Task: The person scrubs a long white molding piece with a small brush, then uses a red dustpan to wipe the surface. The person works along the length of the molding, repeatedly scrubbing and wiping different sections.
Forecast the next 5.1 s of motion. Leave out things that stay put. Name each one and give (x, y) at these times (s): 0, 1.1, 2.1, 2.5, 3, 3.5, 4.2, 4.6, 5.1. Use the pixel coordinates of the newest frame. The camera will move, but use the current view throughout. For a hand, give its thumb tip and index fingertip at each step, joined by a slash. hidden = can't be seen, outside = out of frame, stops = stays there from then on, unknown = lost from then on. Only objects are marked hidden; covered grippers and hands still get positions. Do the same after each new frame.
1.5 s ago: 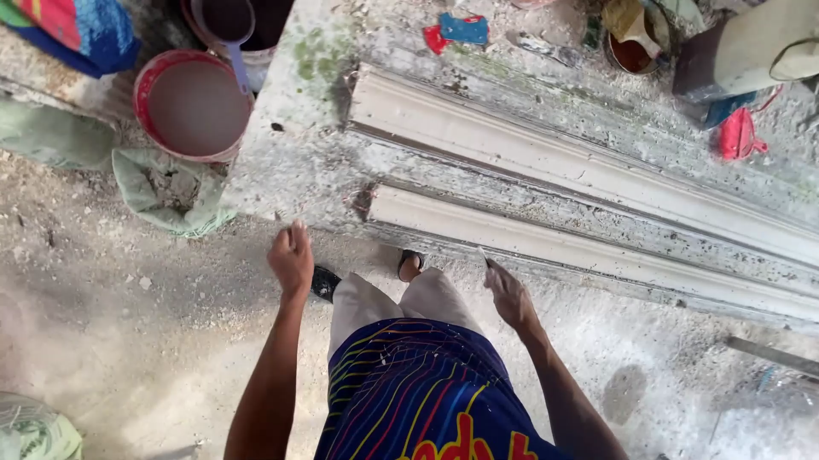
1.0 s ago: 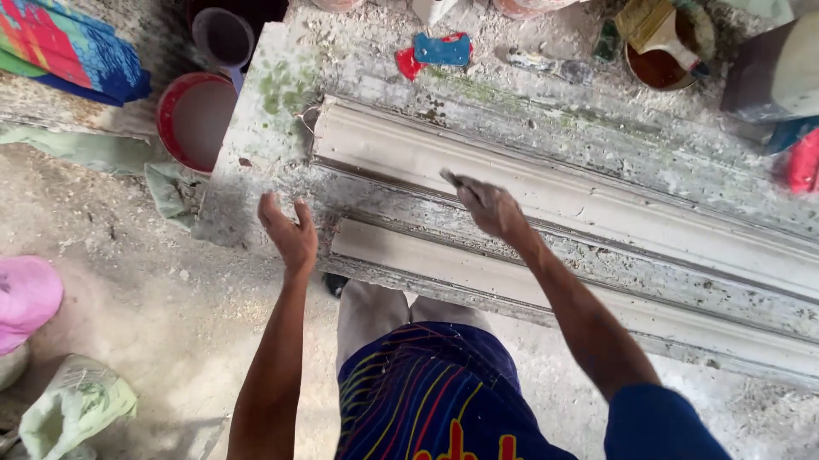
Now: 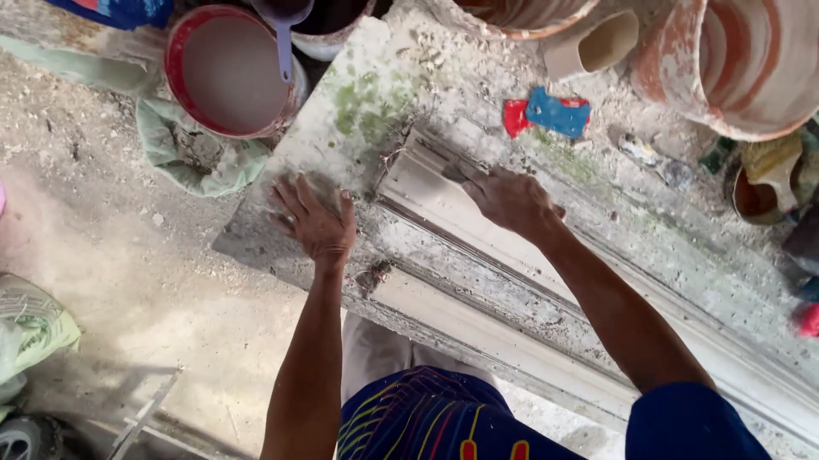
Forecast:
small red-handled brush: (496, 189) (449, 154) (489, 180) (473, 244) (419, 168) (605, 282) (533, 236) (692, 330) (531, 212)
left hand: (349, 190)/(299, 175) (348, 191)/(301, 175) (349, 194)/(304, 178) (287, 204)/(273, 187) (352, 155)/(357, 130) (435, 215)/(446, 177) (446, 229)/(452, 182) (492, 241)/(490, 197) (543, 264)/(548, 232)
right hand: (464, 185)/(469, 180) (421, 151)/(431, 154) (475, 186)/(480, 180) (505, 208)/(488, 207) (458, 172)/(454, 172) (648, 281)/(621, 266) (567, 232)/(563, 234) (706, 325)/(701, 316) (553, 208)/(563, 216)

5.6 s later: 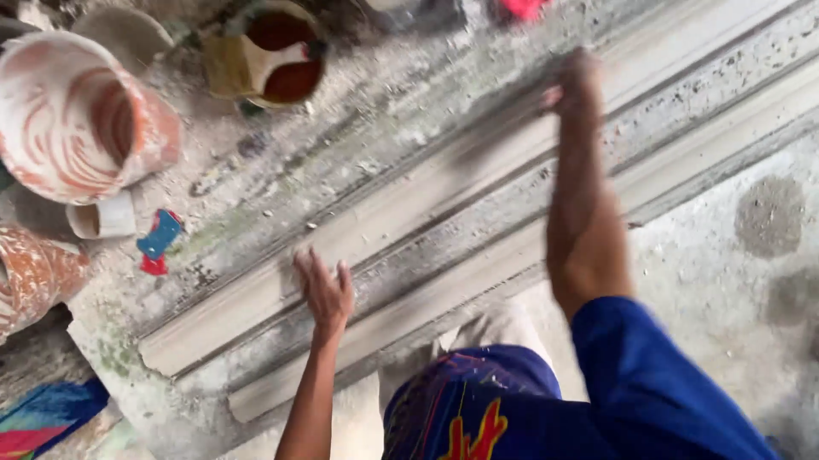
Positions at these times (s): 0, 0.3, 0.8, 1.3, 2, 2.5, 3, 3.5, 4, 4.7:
small red-handled brush: (569, 79) (414, 183) (465, 128) outside (664, 13) (596, 60) outside outside outside outside
left hand: (340, 272)/(310, 256) (393, 229)/(364, 212) (396, 223)/(364, 205) (432, 192)/(394, 181) (505, 147)/(467, 132) (499, 147)/(464, 131) (654, 52)/(613, 35) (687, 31)/(643, 19) (716, 1)/outside outside
right hand: (562, 68)/(560, 74) (426, 152)/(445, 146) (481, 93)/(492, 97) outside outside (622, 5)/(626, 20) outside outside outside outside

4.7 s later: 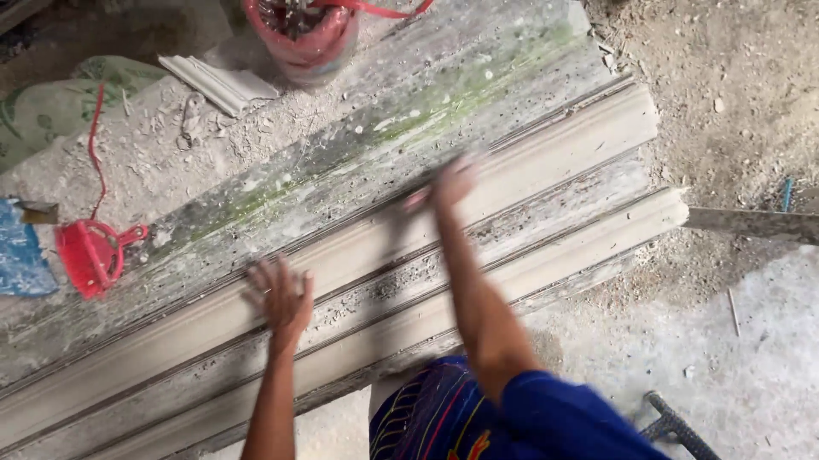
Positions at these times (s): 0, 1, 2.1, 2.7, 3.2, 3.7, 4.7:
small red-handled brush: (440, 183) (493, 154) (543, 129) (575, 139) (495, 173) (744, 67) (683, 96)
left hand: (308, 272)/(276, 258) (369, 246)/(335, 230) (367, 250)/(331, 232) (370, 248)/(333, 226) (375, 254)/(339, 225) (369, 252)/(340, 230) (377, 200)/(342, 200)
right hand: (457, 157)/(476, 159) (526, 121)/(521, 126) (568, 87)/(571, 102) (593, 102)/(579, 114) (476, 187)/(474, 186) (678, 65)/(697, 79) (644, 97)/(644, 95)

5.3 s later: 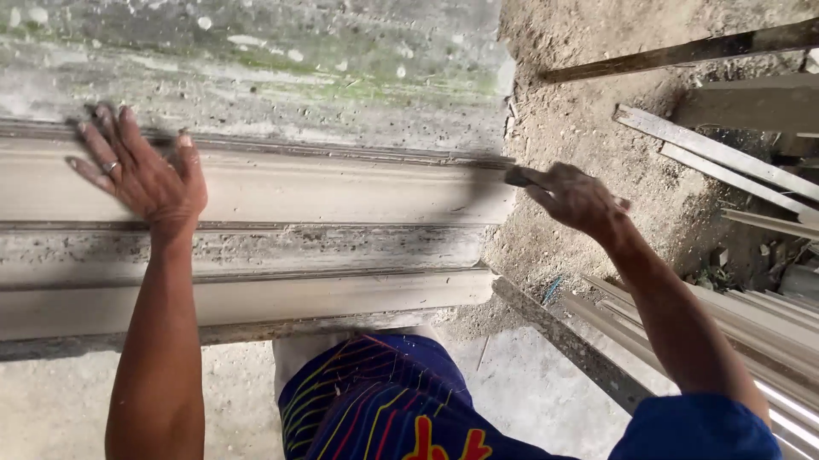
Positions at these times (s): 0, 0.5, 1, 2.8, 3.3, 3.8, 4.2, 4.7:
small red-handled brush: (563, 189) (509, 162) (490, 159) (322, 142) (321, 145) (140, 129) (28, 120) (61, 149)
left hand: (182, 133)/(125, 101) (183, 134)/(124, 104) (182, 138)/(123, 105) outside outside outside outside outside
right hand: (533, 177)/(542, 176) (476, 178)/(466, 162) (456, 172)/(442, 150) (286, 168)/(257, 159) (280, 170)/(285, 156) (86, 166)/(73, 141) outside (33, 162)/(30, 137)

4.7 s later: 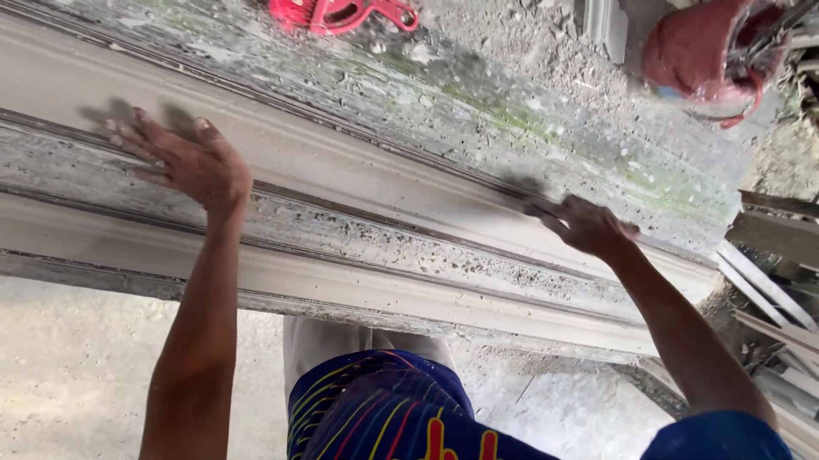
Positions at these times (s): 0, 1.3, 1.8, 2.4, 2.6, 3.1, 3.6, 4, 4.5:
small red-handled brush: (581, 218) (242, 75) (465, 190) (197, 73) (402, 148) outside (123, 75) outside outside
left hand: (203, 126)/(137, 116) (220, 122)/(143, 111) outside outside outside outside outside outside outside
right hand: (536, 215)/(524, 196) (186, 98)/(195, 81) (425, 184)/(425, 163) (157, 70)/(130, 67) (354, 151)/(360, 144) outside (71, 70)/(95, 48) outside outside

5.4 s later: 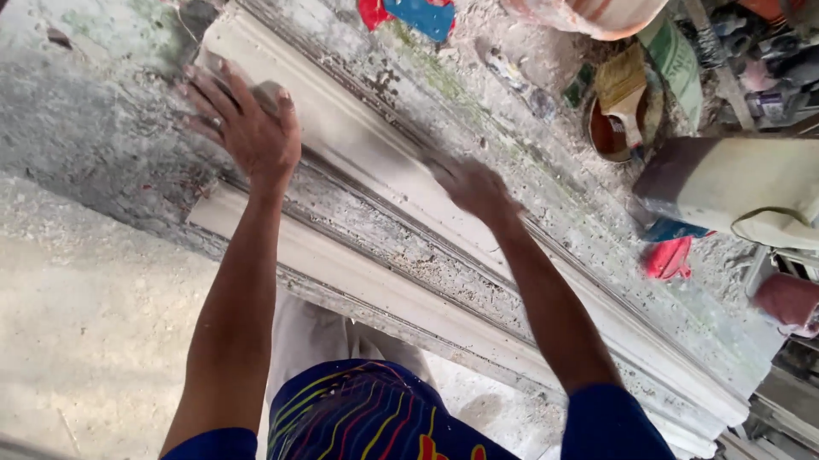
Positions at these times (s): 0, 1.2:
small red-handled brush: (472, 184) (415, 135)
right hand: (434, 166)/(422, 152) (361, 122)/(370, 111)

